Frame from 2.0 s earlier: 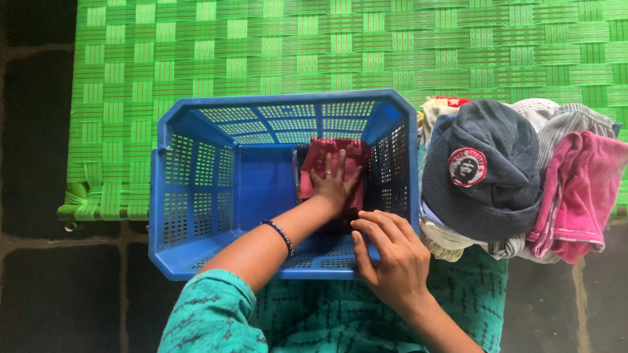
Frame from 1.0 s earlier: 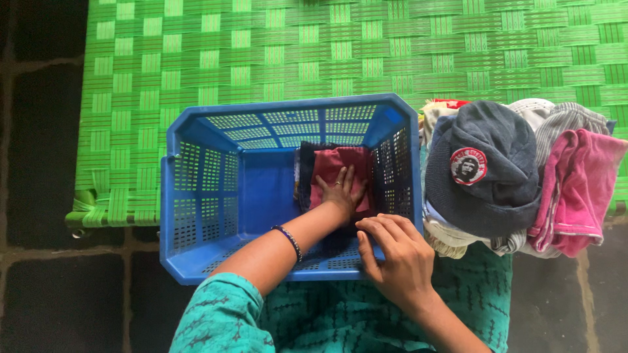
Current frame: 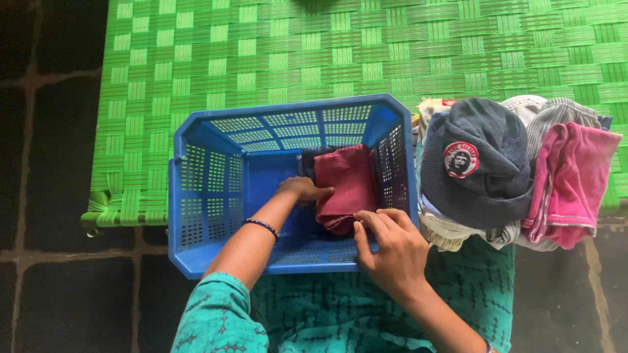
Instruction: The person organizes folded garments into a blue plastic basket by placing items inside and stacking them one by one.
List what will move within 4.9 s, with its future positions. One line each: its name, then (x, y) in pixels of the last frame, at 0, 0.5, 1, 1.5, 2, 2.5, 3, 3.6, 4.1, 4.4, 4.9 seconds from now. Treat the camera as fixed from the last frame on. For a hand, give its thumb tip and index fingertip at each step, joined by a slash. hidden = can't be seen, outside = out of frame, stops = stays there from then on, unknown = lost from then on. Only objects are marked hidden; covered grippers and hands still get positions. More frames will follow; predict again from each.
maroon folded cloth: (345, 184) (348, 189) (334, 219) stops
navy cap with red badge: (476, 163) (476, 163) (476, 163) (473, 157) (472, 165) (358, 188) (348, 181) (352, 174) stops
left hand: (333, 191)/(309, 199) (352, 170)/(328, 162) (418, 197)/(414, 168) (414, 198)/(416, 173) (408, 191)/(411, 170) (345, 174)/(342, 143) (339, 153)/(343, 132) (370, 151)/(356, 125) (367, 194)/(366, 157) (364, 196)/(369, 164) (362, 196)/(369, 167)
right hand: (357, 223)/(358, 216) (357, 225)/(358, 220) (438, 207)/(439, 199) (444, 179)/(492, 149) (483, 180)/(498, 174) (364, 213)/(366, 189) (357, 216)/(360, 181) (349, 216)/(359, 181) (349, 214)/(355, 189) (348, 213)/(350, 191) (349, 208)/(352, 187)

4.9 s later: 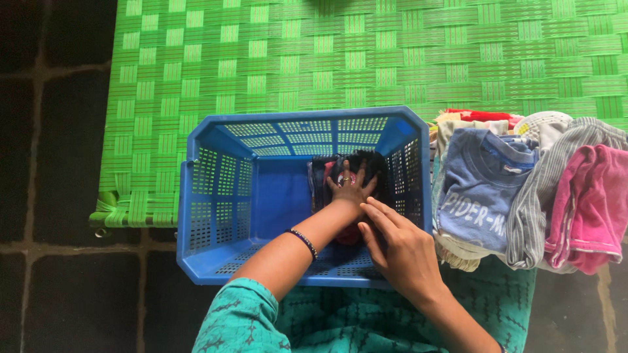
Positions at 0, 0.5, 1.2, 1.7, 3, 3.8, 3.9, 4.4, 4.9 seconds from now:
navy cap with red badge: (360, 183) (358, 184) (360, 180) (376, 188) stops
pink folded garment: (592, 206) (592, 206) (592, 206) (592, 206) (577, 197) (555, 219) (538, 221) (454, 216) (374, 206)
left hand: (371, 205)/(379, 175) (372, 205)/(378, 177) (365, 195)/(374, 174) (405, 203)/(415, 173) (492, 240)/(495, 215) (481, 227)/(480, 200) (481, 224)/(474, 188) (426, 211)/(420, 185) (352, 192)/(352, 168)
right hand: (362, 226)/(365, 204) (361, 225)/(365, 204) (364, 227)/(367, 210) (405, 221)/(408, 206) (540, 204)/(581, 196) (610, 227)/(607, 247) (596, 238)/(600, 250) (530, 233)/(531, 237) (404, 231)/(431, 184)

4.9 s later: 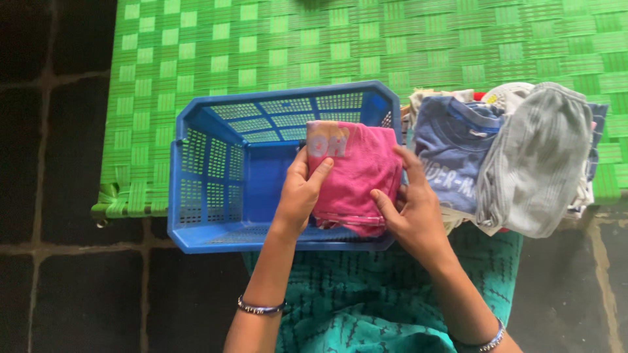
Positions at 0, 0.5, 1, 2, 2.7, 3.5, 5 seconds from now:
pink folded garment: (353, 176) (340, 178) (341, 182) (345, 181) (343, 175) (343, 174) (336, 163)
left hand: (331, 161)/(331, 140) (331, 163)/(311, 145) (332, 163)/(308, 145) (342, 158)/(344, 147) (368, 187)/(361, 146) (369, 181)/(360, 144) (376, 158)/(369, 133)
right hand: (377, 193)/(402, 149) (356, 192)/(363, 159) (375, 181)/(370, 167) (389, 187)/(377, 174) (386, 184)/(375, 170) (382, 182)/(370, 170) (379, 185)/(372, 177)

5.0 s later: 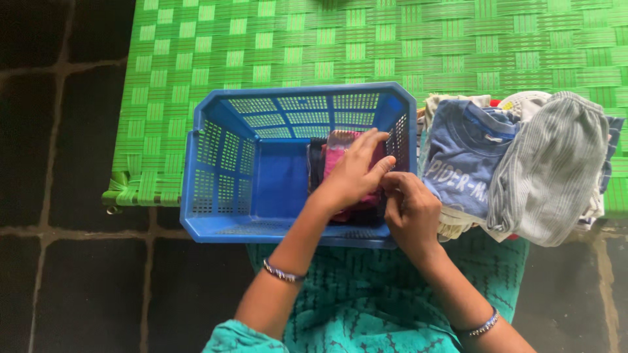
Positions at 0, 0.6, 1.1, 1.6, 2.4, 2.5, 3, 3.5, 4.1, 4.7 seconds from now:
grey striped pants: (551, 167) (551, 167) (551, 167) (561, 165) (414, 243) (401, 238) (320, 171) (300, 177) (287, 180) (293, 182)
left hand: (390, 161)/(384, 135) (449, 201)/(446, 167) (448, 208)/(449, 179) (447, 212)/(447, 179) (350, 201)/(377, 163) (338, 205)/(359, 168) (278, 154)/(268, 139) (274, 175)/(261, 155) (273, 170)/(271, 147) (291, 152)/(294, 140)
right hand: (393, 188)/(387, 180) (475, 198)/(489, 182) (487, 200)/(514, 182) (579, 206)/(592, 178) (474, 271)/(459, 230) (466, 256)/(446, 216) (373, 150)/(370, 132) (343, 178)/(341, 158) (316, 209)/(315, 189) (322, 204)/(320, 190)

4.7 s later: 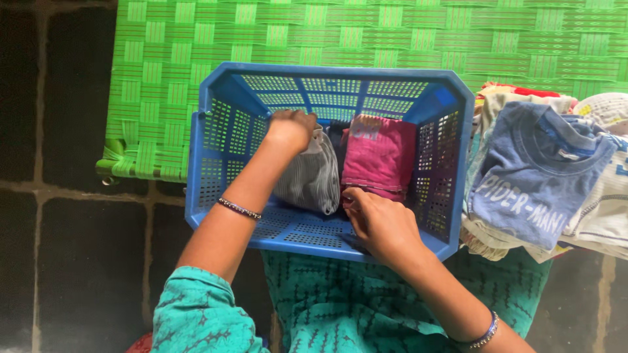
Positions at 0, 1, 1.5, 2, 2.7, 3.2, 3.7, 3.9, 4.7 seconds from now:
grey striped pants: (307, 171) (299, 160) (298, 160) (297, 158) (301, 163) stops
blue Spider-Man T-shirt: (536, 174) (536, 174) (536, 174) (536, 174) (536, 174) (536, 174) (545, 171) (553, 175) (405, 212)
left hand: (306, 136)/(311, 122) (316, 150)/(316, 134) (313, 177)/(321, 140) (335, 177)/(328, 161) (434, 191)/(435, 163) (466, 227)/(472, 208) (469, 232)/(475, 222) (468, 228)/(478, 213) (407, 197)/(433, 183)
right hand: (348, 213)/(346, 196) (350, 210)/(350, 194) (351, 210)/(351, 192) (352, 210)/(351, 195) (407, 236)/(412, 226) (490, 232)/(516, 202) (519, 218)/(525, 205) (529, 222)/(534, 208) (416, 289)/(415, 278)

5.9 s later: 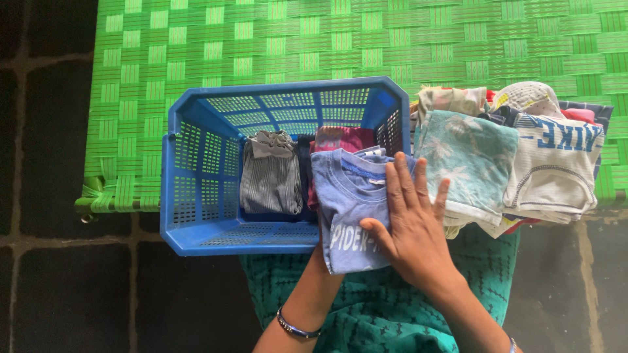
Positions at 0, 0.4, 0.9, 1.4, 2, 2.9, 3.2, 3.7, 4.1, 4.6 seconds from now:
blue Spider-Man T-shirt: (363, 208) (361, 208) (363, 206) (356, 205) (372, 213) (370, 213) (374, 216) (333, 200) (277, 181) (278, 176)
left hand: (317, 196)/(332, 155) (324, 199)/(339, 163) (334, 213)/(351, 171) (331, 193)/(349, 171) (342, 190)/(361, 178) (328, 192)/(319, 175) (336, 211)/(352, 188) (301, 184)/(311, 167) (253, 164)/(258, 148) (243, 152)/(229, 146)
right hand: (362, 223)/(393, 165) (354, 248)/(388, 191) (325, 241)/(349, 174) (392, 203)/(402, 166) (391, 207)/(400, 170) (379, 218)/(396, 164) (382, 224)/(392, 164) (368, 204)/(390, 146) (355, 207)/(374, 158) (360, 206)/(369, 157)

